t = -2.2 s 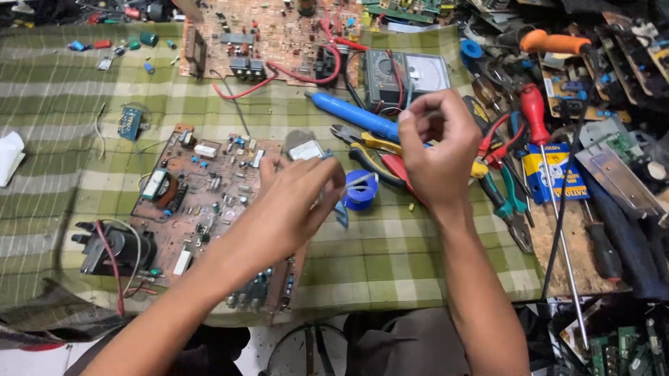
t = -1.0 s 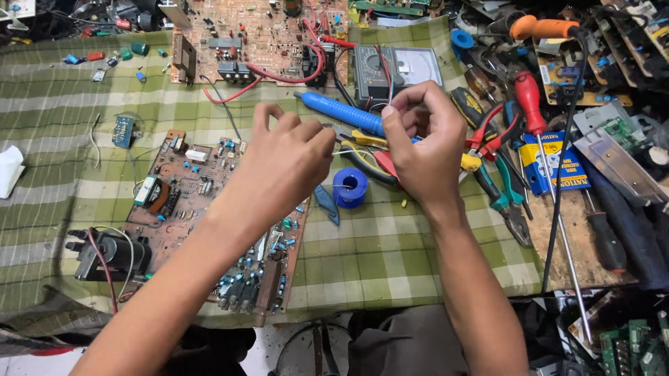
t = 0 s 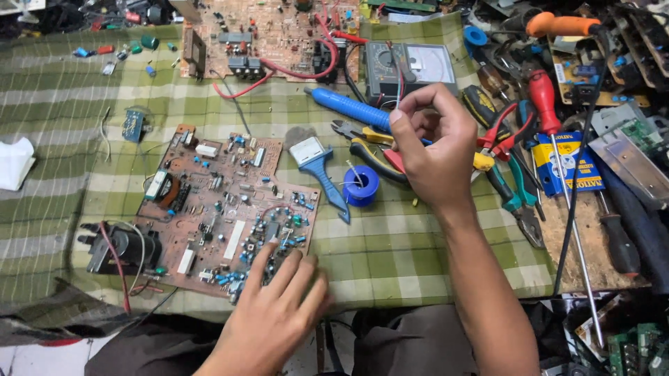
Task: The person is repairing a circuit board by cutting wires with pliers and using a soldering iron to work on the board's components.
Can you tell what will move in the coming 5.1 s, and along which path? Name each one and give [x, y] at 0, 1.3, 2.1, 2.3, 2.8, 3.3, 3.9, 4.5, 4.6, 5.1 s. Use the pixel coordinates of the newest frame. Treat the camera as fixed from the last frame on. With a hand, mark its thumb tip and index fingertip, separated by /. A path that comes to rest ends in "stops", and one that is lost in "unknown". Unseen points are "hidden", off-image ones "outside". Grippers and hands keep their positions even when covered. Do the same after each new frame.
yellow and black cutting pliers: [366, 144] [366, 144] [365, 140] [365, 139] [418, 96] [309, 198] [301, 182] [303, 209] [302, 212] [301, 214]
short white wire: hidden [246, 232] [238, 272] [231, 276] [200, 276] [221, 250] [248, 233] [189, 226] [186, 229] [187, 232]
left hand: [328, 294]/[319, 279] [226, 230]/[245, 227] [236, 251]/[245, 245] [233, 252]/[242, 243] [200, 250]/[210, 243] [222, 245]/[229, 239] [244, 240]/[248, 238] [181, 235]/[192, 235] stops
right hand: [395, 109]/[400, 117] [271, 247]/[270, 233] [357, 159]/[370, 147] [356, 172]/[367, 154] [406, 106]/[392, 93] [244, 242]/[252, 195] [255, 223]/[265, 188] [263, 222]/[299, 222] [270, 222]/[293, 218] [272, 225]/[293, 221]

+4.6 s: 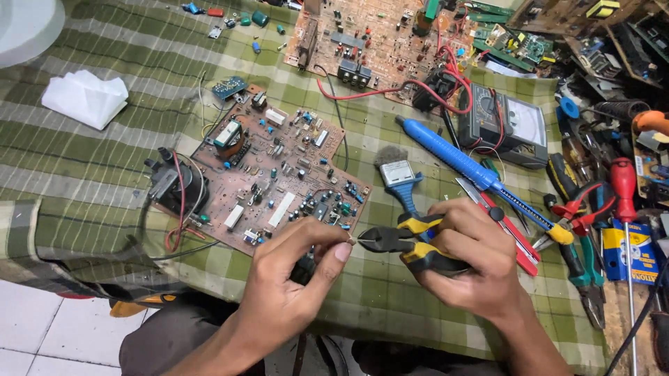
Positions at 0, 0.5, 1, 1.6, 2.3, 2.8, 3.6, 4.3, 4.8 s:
yellow and black cutting pliers: [412, 241] [409, 242] [407, 242] [407, 246] [413, 247] [407, 240] [403, 245] [404, 246] [398, 246]
short white wire: [349, 240] [348, 243] [348, 243] [350, 242] [355, 245] [346, 237] [348, 239] [349, 236] [330, 242]
right hand: [409, 250]/[435, 253] [408, 253]/[431, 255] [406, 250]/[431, 257] [401, 267]/[405, 221] [412, 260]/[424, 216] [395, 254]/[422, 255] [389, 265]/[411, 259] [393, 264]/[418, 268] [391, 262]/[430, 269]

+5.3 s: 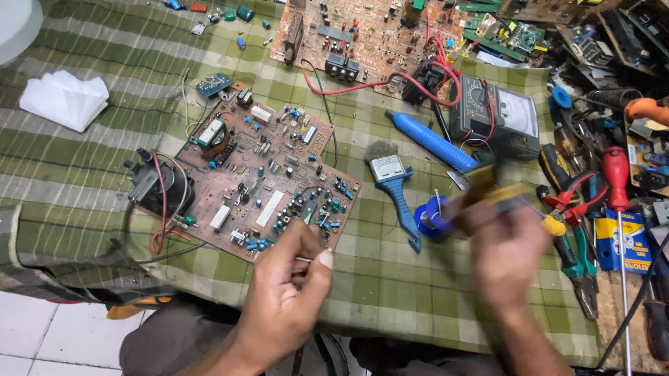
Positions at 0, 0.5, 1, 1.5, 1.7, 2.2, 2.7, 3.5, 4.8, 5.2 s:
yellow and black cutting pliers: [489, 192] [416, 215] [391, 222] [396, 221] [403, 214] [395, 252] [406, 249] [393, 253] [394, 256] [395, 259]
short white wire: [307, 259] [333, 260] [342, 256] [341, 253] [342, 252] [367, 263] [395, 273] [368, 257] [341, 245] [346, 247]
left hand: [327, 255]/[311, 270] [344, 264]/[338, 268] [338, 264]/[338, 255] [331, 258]/[333, 249] [329, 257]/[334, 246] [347, 264]/[365, 259] [381, 273]/[392, 268] [360, 260]/[357, 253] [337, 247]/[336, 254] [340, 251]/[339, 259]
right hand: [488, 204]/[477, 190] [403, 235]/[437, 247] [389, 238]/[415, 241] [398, 241]/[422, 235] [403, 238]/[428, 229] [394, 269]/[426, 261] [413, 273]/[418, 269] [396, 282]/[412, 259] [404, 283]/[412, 270] [407, 288]/[411, 271]

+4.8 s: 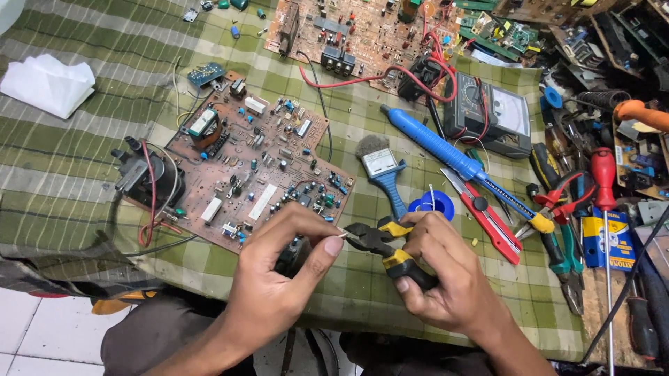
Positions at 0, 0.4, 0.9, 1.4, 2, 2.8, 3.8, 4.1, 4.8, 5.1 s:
yellow and black cutting pliers: [392, 249] [393, 251] [403, 256] [417, 262] [404, 235] [388, 250] [388, 250] [387, 254] [420, 255] [404, 257]
short white wire: [341, 236] [345, 238] [351, 249] [364, 261] [355, 249] [375, 257] [381, 263] [372, 259] [337, 238] [344, 251]
left hand: [337, 238]/[335, 245] [340, 242]/[338, 250] [350, 253]/[347, 254] [362, 263]/[361, 258] [354, 252]/[358, 247] [353, 246]/[348, 249] [372, 266]/[370, 262] [364, 260]/[364, 254] [331, 245]/[334, 237] [332, 254]/[335, 252]
right hand: [403, 275]/[409, 262] [405, 279]/[408, 264] [387, 270]/[418, 238] [415, 255]/[415, 238] [406, 256]/[412, 213] [395, 262]/[399, 255] [387, 267]/[392, 259] [386, 270]/[403, 256] [430, 282]/[433, 263] [399, 283]/[422, 274]

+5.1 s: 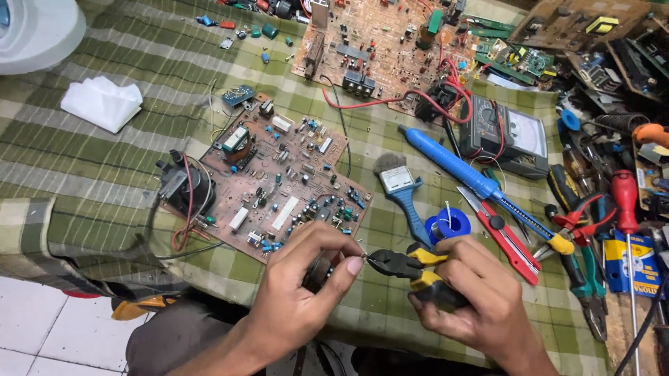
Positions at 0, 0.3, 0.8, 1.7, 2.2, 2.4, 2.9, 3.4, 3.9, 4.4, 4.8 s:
yellow and black cutting pliers: [421, 268] [421, 267] [420, 266] [425, 269] [434, 277] [436, 273] [426, 261] [418, 263] stops
short white wire: [365, 258] [366, 257] [367, 258] [369, 259] [377, 271] [376, 267] [363, 257] stops
left hand: [354, 260]/[356, 259] [357, 261]/[357, 262] [358, 262]/[360, 260] [363, 261]/[360, 261] [370, 270]/[368, 268] [370, 272]/[371, 268] [357, 260]/[354, 261] [358, 259]/[354, 260] [359, 259]/[354, 261] [360, 257]/[358, 259] [359, 261]/[355, 264]
right hand: [416, 292]/[438, 285] [415, 290]/[439, 285] [414, 287]/[438, 284] [414, 280]/[449, 277] [417, 283]/[432, 259] [421, 278]/[438, 252] [408, 270]/[443, 282] [401, 274]/[431, 281] [402, 275]/[431, 284] [412, 276]/[451, 298] [401, 281]/[438, 289]

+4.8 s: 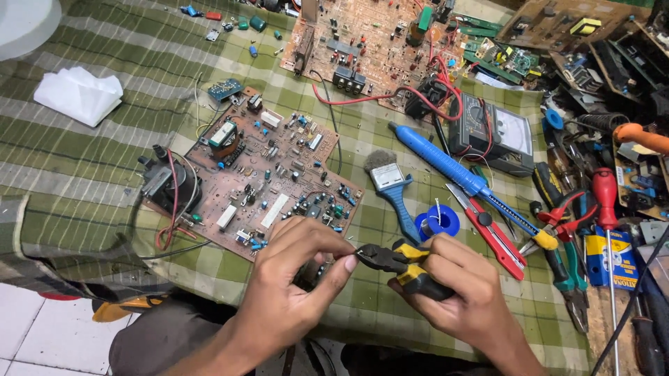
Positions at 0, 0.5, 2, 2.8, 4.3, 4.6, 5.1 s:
yellow and black cutting pliers: [409, 265] [404, 270] [458, 218] [385, 247] [389, 247] [387, 248] [426, 242]
short white wire: [354, 254] [353, 247] [304, 280] [358, 269] [374, 279] [373, 274] [353, 261]
left hand: [352, 259]/[348, 262] [350, 253]/[350, 256] [328, 269]/[325, 282] [359, 273]/[352, 273] [366, 274]/[358, 279] [366, 272]/[356, 277] [345, 263]/[340, 266]
right hand: [393, 278]/[431, 286] [392, 289]/[412, 297] [449, 244]/[430, 234] [389, 268]/[398, 258] [385, 280]/[383, 270] [387, 271]/[396, 265] [435, 272]/[442, 252]

